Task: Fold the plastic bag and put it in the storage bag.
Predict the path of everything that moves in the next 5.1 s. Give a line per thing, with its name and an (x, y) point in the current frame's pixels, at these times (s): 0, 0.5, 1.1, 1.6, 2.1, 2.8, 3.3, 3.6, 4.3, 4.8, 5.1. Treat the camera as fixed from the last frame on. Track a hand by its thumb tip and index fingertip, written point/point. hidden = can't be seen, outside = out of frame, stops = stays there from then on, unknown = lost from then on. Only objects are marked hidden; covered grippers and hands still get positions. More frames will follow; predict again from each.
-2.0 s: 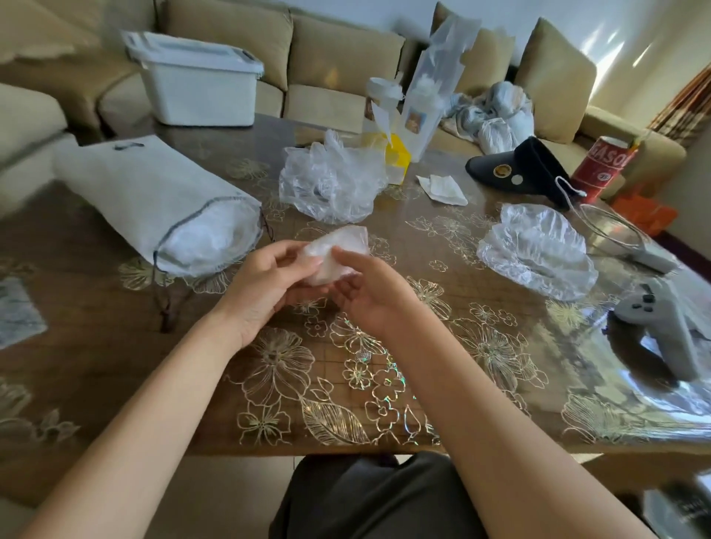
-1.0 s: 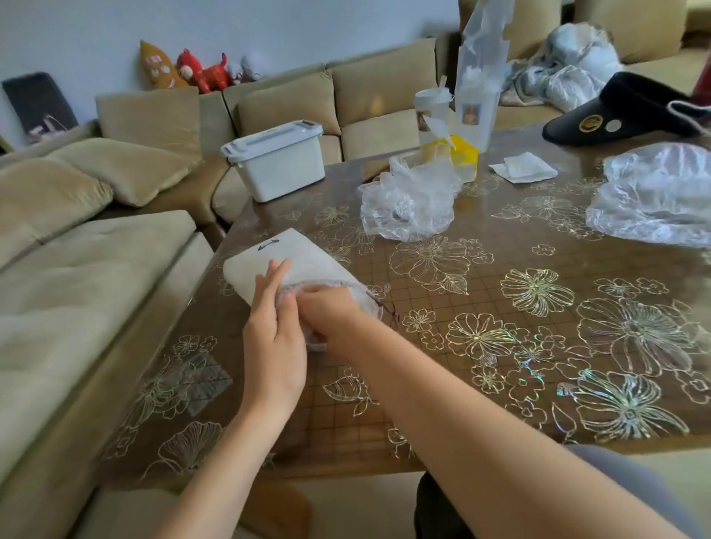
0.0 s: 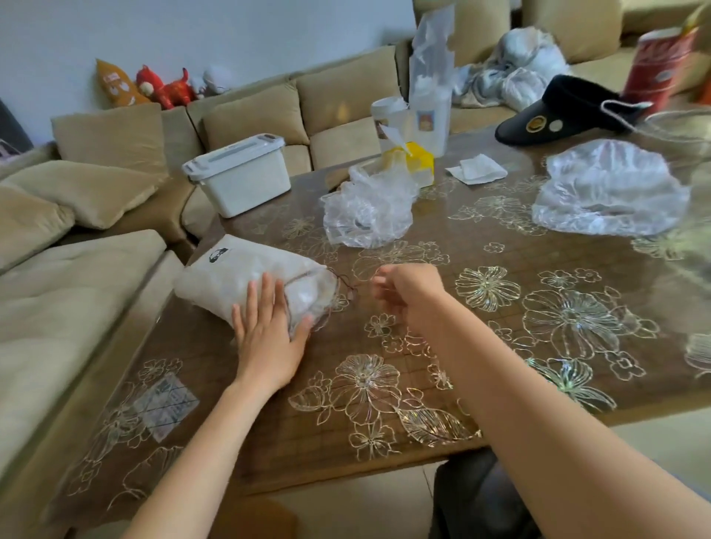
clear plastic bag: (609, 197) (609, 197) (470, 216) (489, 275) (474, 256) (466, 268) (480, 276) (469, 282) (466, 284) (465, 278) (474, 265)
white drawstring storage bag: (256, 282) (269, 273) stops
left hand: (307, 307)/(273, 272) (464, 248)/(466, 238) (444, 226)/(439, 216) (442, 217)/(468, 228) (427, 254)/(436, 240) (421, 248)/(412, 250) (473, 291)/(436, 251) (451, 246)/(431, 230) (461, 266)/(449, 242) (447, 265)/(449, 263) (450, 292)/(451, 259)
right hand: (393, 275)/(381, 269) (572, 240)/(570, 224) (485, 228)/(481, 219) (530, 214)/(510, 230) (522, 246)/(512, 256) (532, 218)/(536, 216) (490, 311)/(495, 264) (523, 275)/(511, 247) (479, 269)/(485, 244) (494, 297)/(496, 297) (509, 257)/(514, 262)

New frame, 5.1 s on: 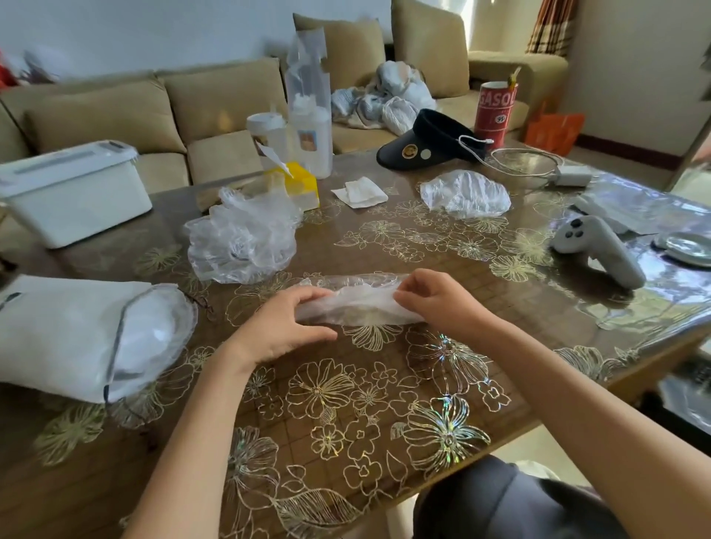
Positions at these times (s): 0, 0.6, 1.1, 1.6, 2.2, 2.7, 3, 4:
clear plastic bag: (358, 302) (359, 298) (360, 301) (353, 312) (346, 350) (349, 346) (359, 347) (370, 339)
left hand: (337, 332)/(336, 295) (310, 285)/(317, 304) (312, 289)/(301, 298) (321, 283)/(334, 277) (316, 303)/(313, 290) (393, 323)/(371, 292) (388, 313)/(364, 282) (352, 280)/(343, 267)
right hand: (391, 291)/(396, 297) (401, 295)/(426, 305) (408, 272)/(421, 275) (351, 275)/(350, 263) (395, 394)/(396, 397) (376, 371)/(385, 394) (397, 372)/(419, 383) (356, 293)/(362, 293)

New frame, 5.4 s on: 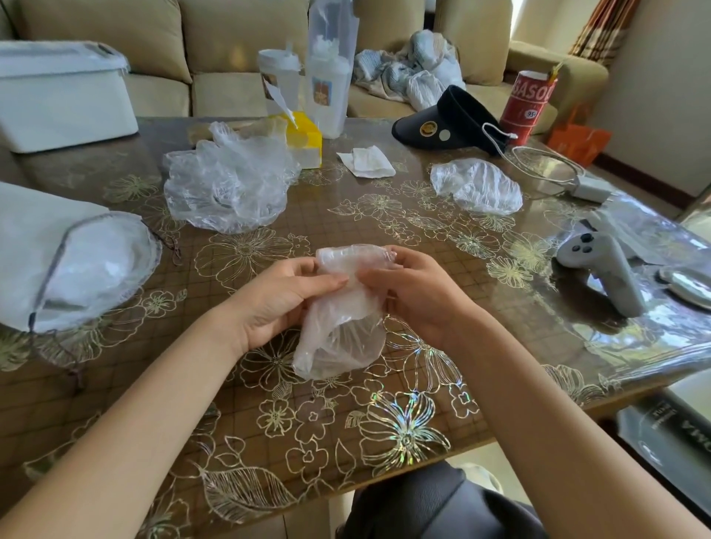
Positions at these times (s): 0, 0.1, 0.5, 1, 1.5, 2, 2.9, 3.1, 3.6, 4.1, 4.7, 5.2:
clear plastic bag: (342, 313) (342, 313) (341, 317) (349, 301) (339, 276) (340, 274) (342, 282) (320, 268) (160, 293) (74, 275) hidden hidden
white drawstring storage bag: (61, 258) (61, 258) (61, 258) (61, 258) (61, 258) (61, 258) (61, 258) (61, 258) outside outside (6, 284) outside
left hand: (350, 281)/(354, 276) (351, 282)/(367, 285) (342, 248)/(376, 291) (353, 280)/(361, 262) (336, 295)/(351, 287) (328, 287)/(344, 275) (338, 264)/(358, 267) (311, 265)/(315, 252) (66, 265)/(14, 230) (35, 245)/(30, 203) (34, 292)/(65, 258) (80, 298)/(44, 253)
right hand: (357, 279)/(357, 265) (357, 276)/(362, 268) (365, 300)/(348, 300) (355, 296)/(357, 287) (367, 289)/(365, 280) (351, 243)/(355, 249) (359, 277)/(333, 273) (335, 257)/(350, 236) (171, 287)/(171, 286) (92, 272)/(88, 271) outside (204, 285)/(160, 278)

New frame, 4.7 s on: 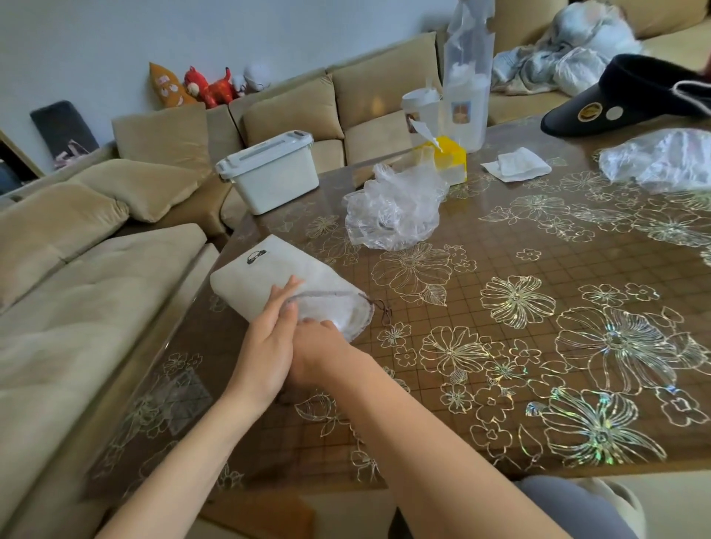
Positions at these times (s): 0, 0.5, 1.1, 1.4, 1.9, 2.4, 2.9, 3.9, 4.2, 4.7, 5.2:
clear plastic bag: (394, 204) (394, 204) (394, 204) (416, 178) (513, 218) (520, 341) (509, 346) (527, 337) (525, 333) (524, 361) (510, 339)
white drawstring storage bag: (289, 289) (269, 275) stops
left hand: (297, 295)/(309, 274) (307, 304)/(286, 275) (437, 224)/(435, 222) (431, 176)/(435, 170) (475, 154)/(474, 141) (437, 280)/(431, 251) (514, 328)/(490, 283) (465, 396)/(469, 328) (454, 346)/(450, 345) (465, 398)/(472, 371) (444, 342)/(439, 372)
right hand: (276, 361)/(266, 325) (388, 290)/(361, 284) (504, 264)/(481, 260) (523, 249)/(504, 247) (574, 186)/(537, 198) (605, 267)/(619, 253) (521, 329)/(531, 284) (535, 381)/(529, 377) (504, 382)/(509, 326) (584, 380)/(551, 354) (569, 297)/(611, 333)

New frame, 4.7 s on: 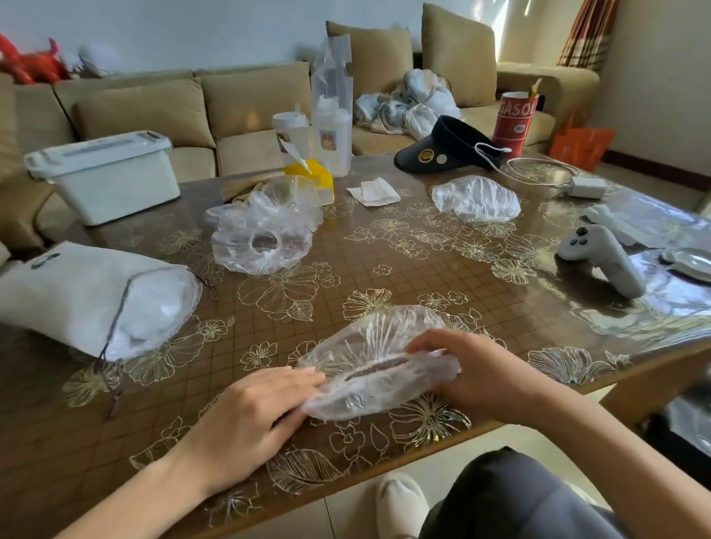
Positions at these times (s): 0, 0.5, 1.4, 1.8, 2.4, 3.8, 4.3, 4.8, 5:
clear plastic bag: (375, 362) (366, 345) (355, 354) (365, 360) (363, 358) (353, 375) (364, 394) (346, 388) (348, 396)
left hand: (323, 406)/(333, 379) (308, 354)/(304, 384) (312, 326)/(293, 341) (358, 333)/(354, 294) (348, 384)/(322, 326) (343, 321)/(352, 316) (327, 316)/(366, 317) (339, 327)/(339, 322) (335, 326)/(342, 320)
right hand: (420, 372)/(396, 353) (409, 303)/(437, 330) (408, 301)/(422, 314) (377, 331)/(370, 311) (392, 345)/(405, 307) (338, 320)/(327, 308) (366, 345)/(361, 345) (363, 309)/(357, 297) (324, 333)/(319, 340)

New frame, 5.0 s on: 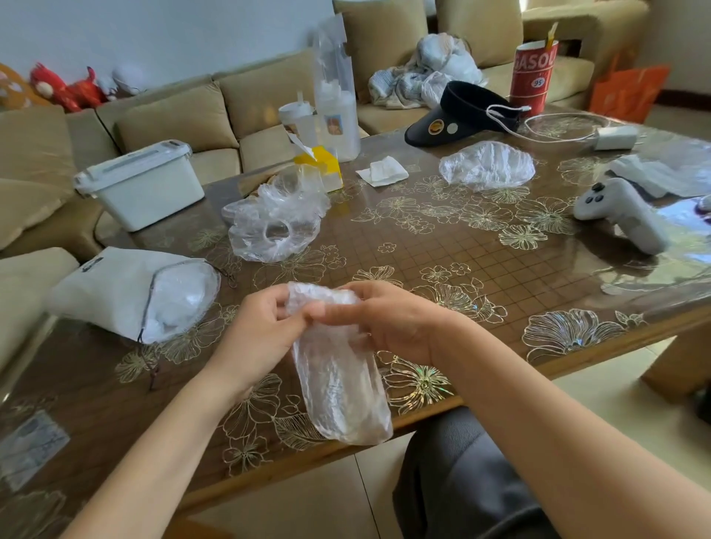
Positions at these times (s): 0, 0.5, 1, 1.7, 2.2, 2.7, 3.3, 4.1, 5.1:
clear plastic bag: (339, 365) (331, 352) (289, 324) (317, 323) (318, 313) (306, 321) (224, 348) (188, 307) hidden
white drawstring storage bag: (136, 292) (136, 292) (136, 292) (136, 292) (136, 292) (136, 292) (136, 292) (128, 284) (139, 326)
left hand: (323, 302)/(329, 296) (328, 314)/(342, 316) (284, 303)/(293, 306) (328, 328)/(325, 311) (325, 321)/(325, 307) (289, 312)/(307, 309) (241, 353)/(234, 334) (130, 299)/(123, 278) (137, 366)/(139, 331)
right hand: (311, 308)/(313, 316) (327, 307)/(329, 300) (317, 352)/(294, 342) (311, 360)/(325, 360) (339, 325)/(343, 315) (345, 324)/(322, 321) (219, 340)/(232, 319) (209, 308)/(213, 296) (180, 344)/(180, 351)

